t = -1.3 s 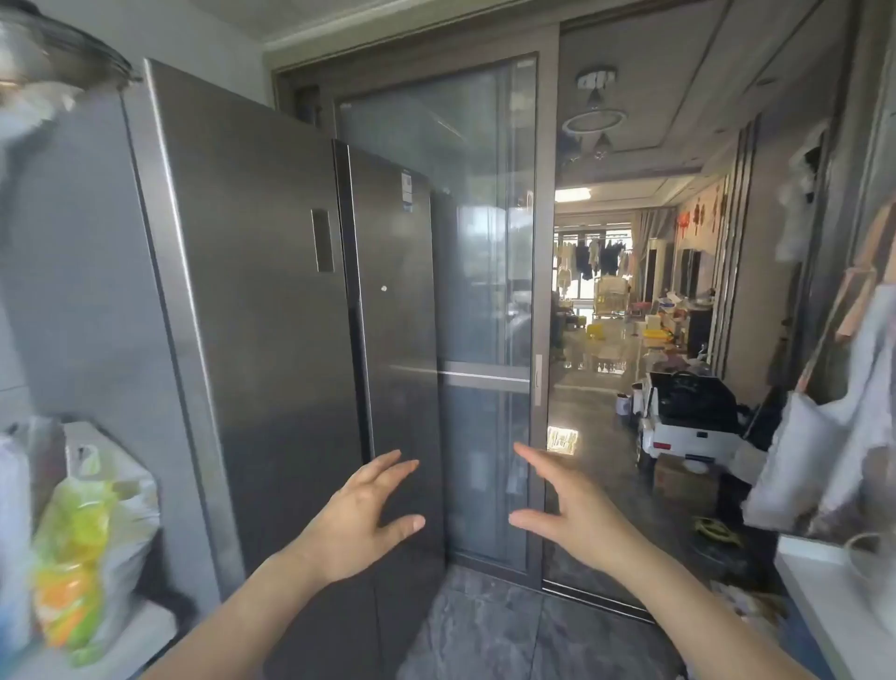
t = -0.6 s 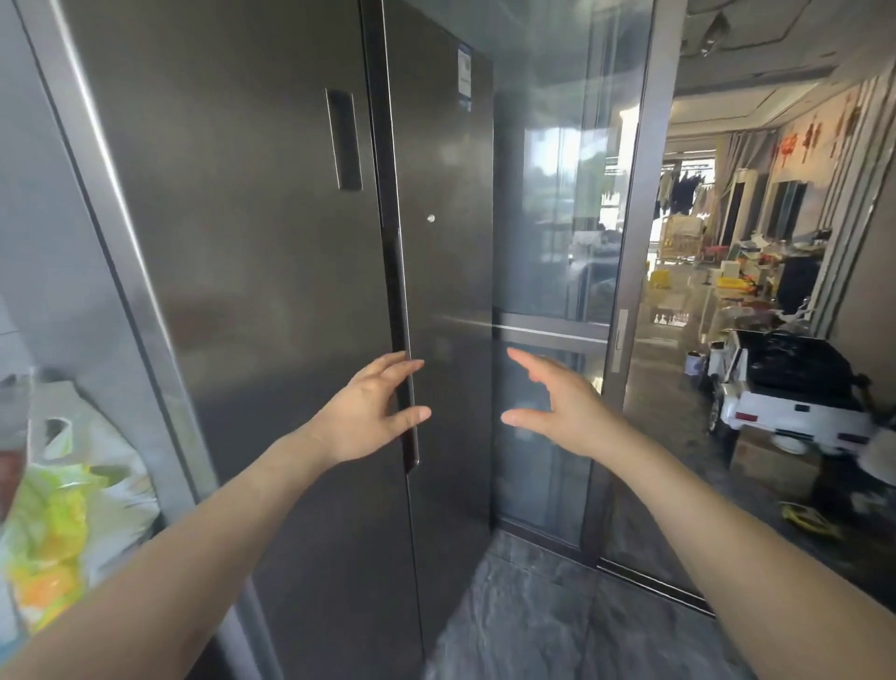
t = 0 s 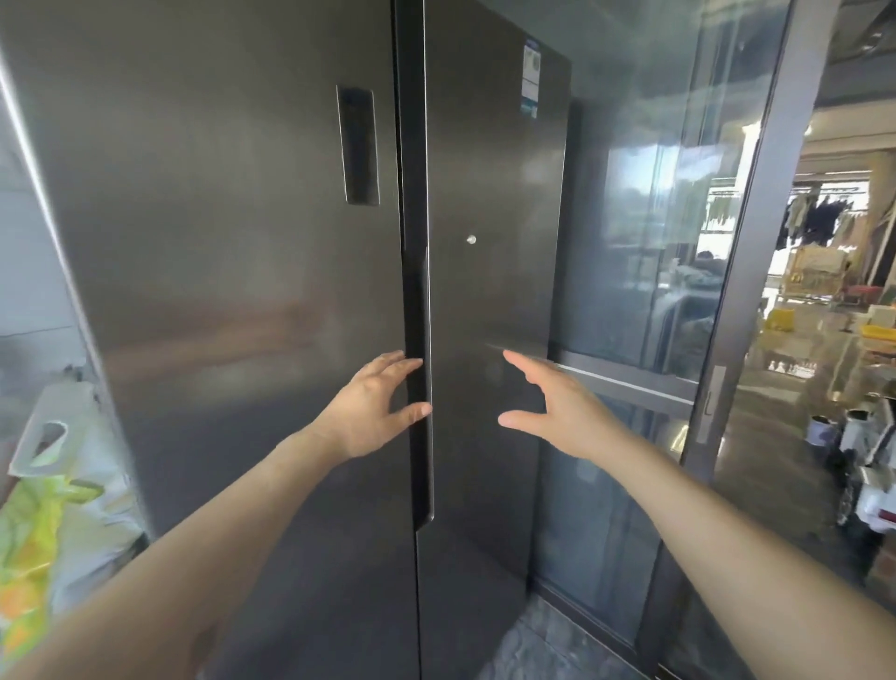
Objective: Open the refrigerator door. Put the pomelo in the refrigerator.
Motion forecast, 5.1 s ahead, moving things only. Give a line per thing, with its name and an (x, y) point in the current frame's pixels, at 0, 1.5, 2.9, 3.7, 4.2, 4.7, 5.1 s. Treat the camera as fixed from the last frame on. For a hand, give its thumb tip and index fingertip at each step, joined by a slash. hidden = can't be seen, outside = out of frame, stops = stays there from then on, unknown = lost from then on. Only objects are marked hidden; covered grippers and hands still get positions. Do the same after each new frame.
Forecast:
steel refrigerator door with shelves: (487, 322) (494, 273) (517, 267) (608, 258) (640, 249) (668, 242) (663, 246)
left hand: (426, 403)/(419, 355) (430, 332)/(416, 294) (424, 329)/(395, 293) (568, 324)/(551, 282) (643, 325)/(653, 303) (618, 290)/(627, 274) (643, 294)/(652, 280)
right hand: (499, 417)/(505, 349) (435, 342)/(428, 318) (473, 351)/(488, 335) (624, 329)/(636, 328) (651, 337)/(650, 300) (713, 322)/(722, 276) (723, 316)/(759, 269)

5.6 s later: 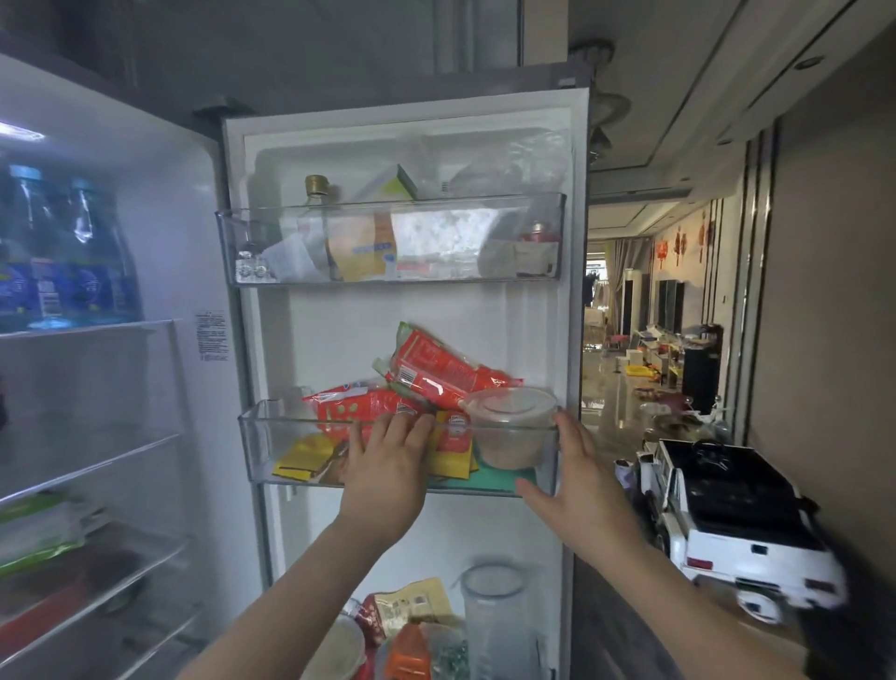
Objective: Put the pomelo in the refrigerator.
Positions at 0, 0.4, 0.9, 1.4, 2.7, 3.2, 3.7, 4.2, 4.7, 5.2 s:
steel refrigerator door with shelves: (409, 379) (412, 384) (427, 437) (427, 437) hidden hidden hidden hidden hidden hidden
left hand: (415, 460)/(423, 424) (424, 464)/(423, 412) (422, 516)/(404, 448) outside unknown
right hand: (516, 475)/(558, 402) (515, 479)/(557, 401) (527, 504)/(552, 421) outside/(312, 595) unknown

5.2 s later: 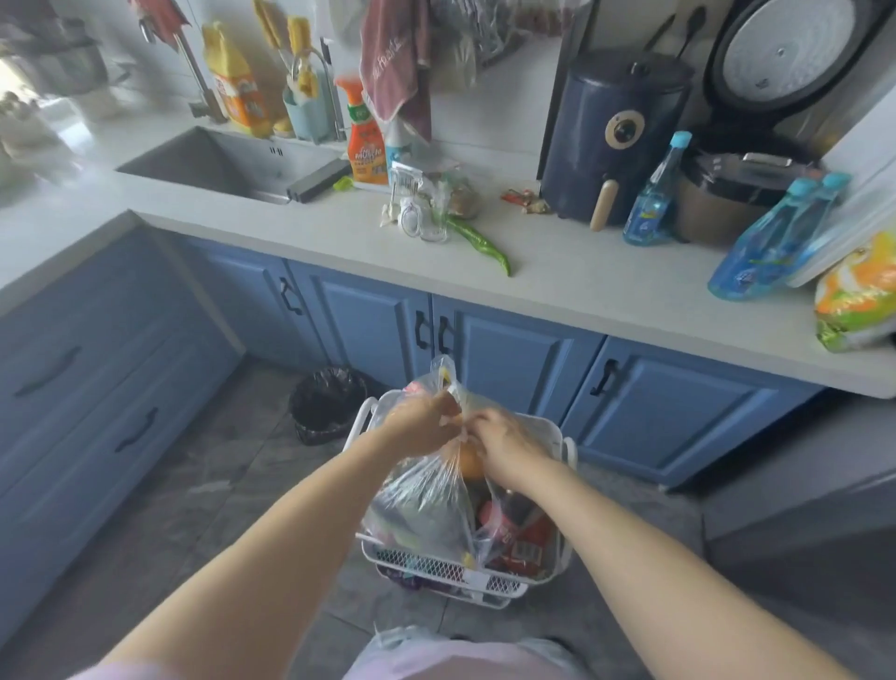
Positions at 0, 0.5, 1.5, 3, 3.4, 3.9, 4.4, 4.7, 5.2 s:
clear plastic grocery bag: (451, 488) (441, 478) (471, 484) (502, 480) (511, 482) (498, 485) stops
round orange pomelo: hidden (422, 421) (422, 421) (422, 421) (468, 439) (467, 433) (467, 428) (490, 397) (782, 448)
round orange pomelo: (469, 460) (469, 460) (469, 460) (469, 460) (469, 460) (516, 449) (518, 444) (544, 418) outside
left hand: (452, 424)/(452, 414) (399, 450)/(368, 432) (403, 453)/(390, 468) (443, 424)/(411, 420) (479, 418)/(486, 399) (471, 430)/(485, 395) (478, 458)/(477, 391) (503, 431)/(508, 361) (836, 521)/(865, 413)
right hand: (484, 446)/(462, 425) (472, 443)/(477, 437) (539, 430)/(533, 421) (624, 411)/(613, 397) (606, 403)/(596, 396) (533, 454)/(506, 400) (519, 476)/(516, 404) (533, 453)/(559, 375) outside

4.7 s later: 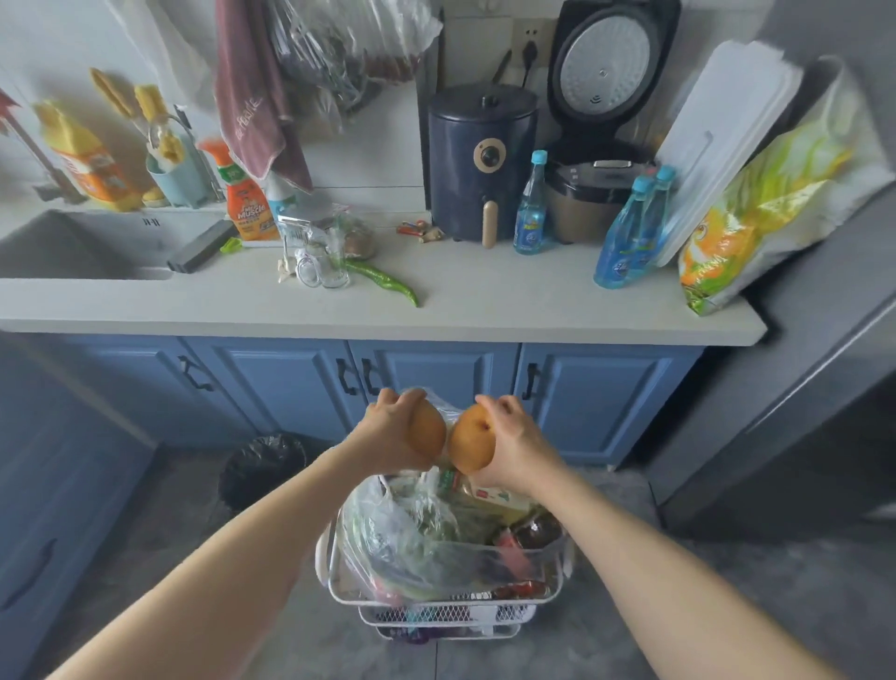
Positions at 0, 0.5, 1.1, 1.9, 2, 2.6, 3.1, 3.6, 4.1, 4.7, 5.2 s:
round orange pomelo: (419, 432) (835, 472) outside outside outside outside outside outside outside outside outside
round orange pomelo: (475, 439) (820, 458) outside outside outside outside outside outside outside outside outside
left hand: (434, 466)/(426, 393) (722, 473)/(721, 372) outside outside outside outside outside outside outside outside outside
right hand: (467, 480)/(476, 396) (799, 503)/(826, 396) outside outside outside outside outside outside outside outside outside

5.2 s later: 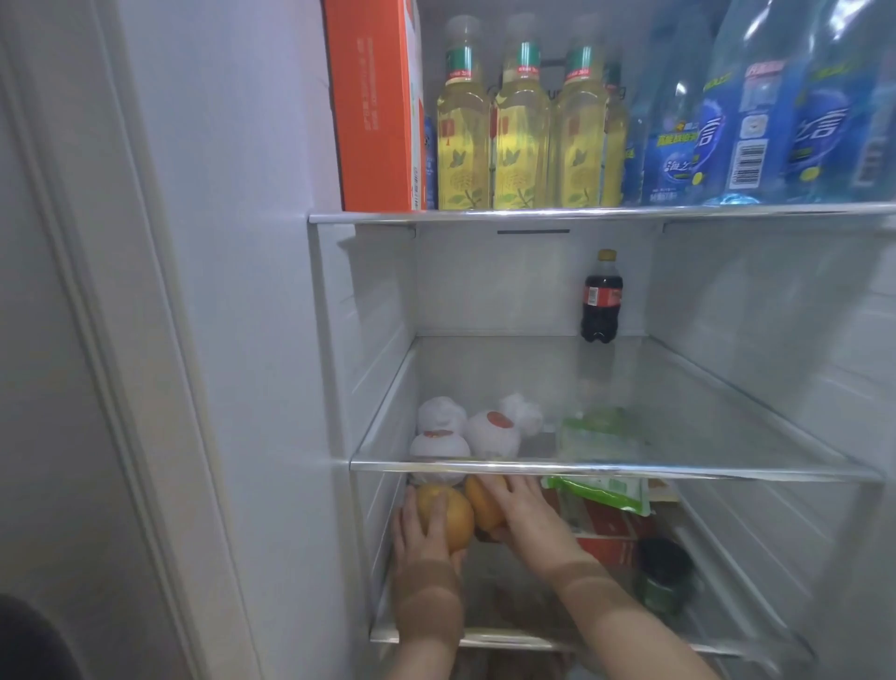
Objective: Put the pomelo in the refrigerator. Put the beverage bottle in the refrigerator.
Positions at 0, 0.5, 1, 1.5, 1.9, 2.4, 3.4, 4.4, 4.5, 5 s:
round orange pomelo: (442, 519) (436, 522) (425, 546) (425, 546) hidden hidden hidden hidden hidden hidden
left hand: (473, 584)/(452, 505) (470, 555)/(437, 495) outside/(435, 663) unknown
right hand: (496, 529)/(473, 459) (519, 548)/(491, 480) outside/(518, 670) unknown

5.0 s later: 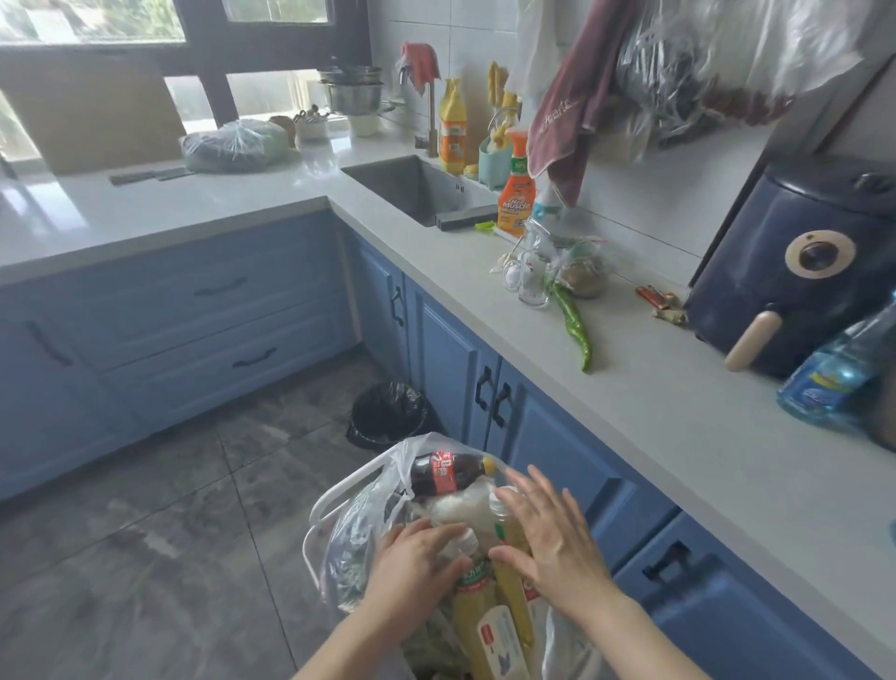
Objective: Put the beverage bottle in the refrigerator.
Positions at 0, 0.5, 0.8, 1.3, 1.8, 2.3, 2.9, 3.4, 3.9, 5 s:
yellow tea bottle with white cap: (490, 631) (501, 656) (491, 649) (500, 639) (485, 553) (471, 470) hidden hidden hidden hidden
yellow tea bottle with white cap: (521, 582) (547, 627) (540, 616) (546, 601) (550, 544) (576, 466) hidden hidden hidden hidden
left hand: (473, 548)/(468, 513) (502, 629)/(477, 548) outside/(456, 544) (520, 670)/(452, 542) (502, 567)/(468, 454) (490, 434)/(487, 324) unknown
right hand: (491, 550)/(495, 483) (519, 599)/(532, 521) (508, 612)/(552, 502) (525, 615)/(553, 506) (532, 555)/(600, 457) (545, 445)/(635, 325) unknown

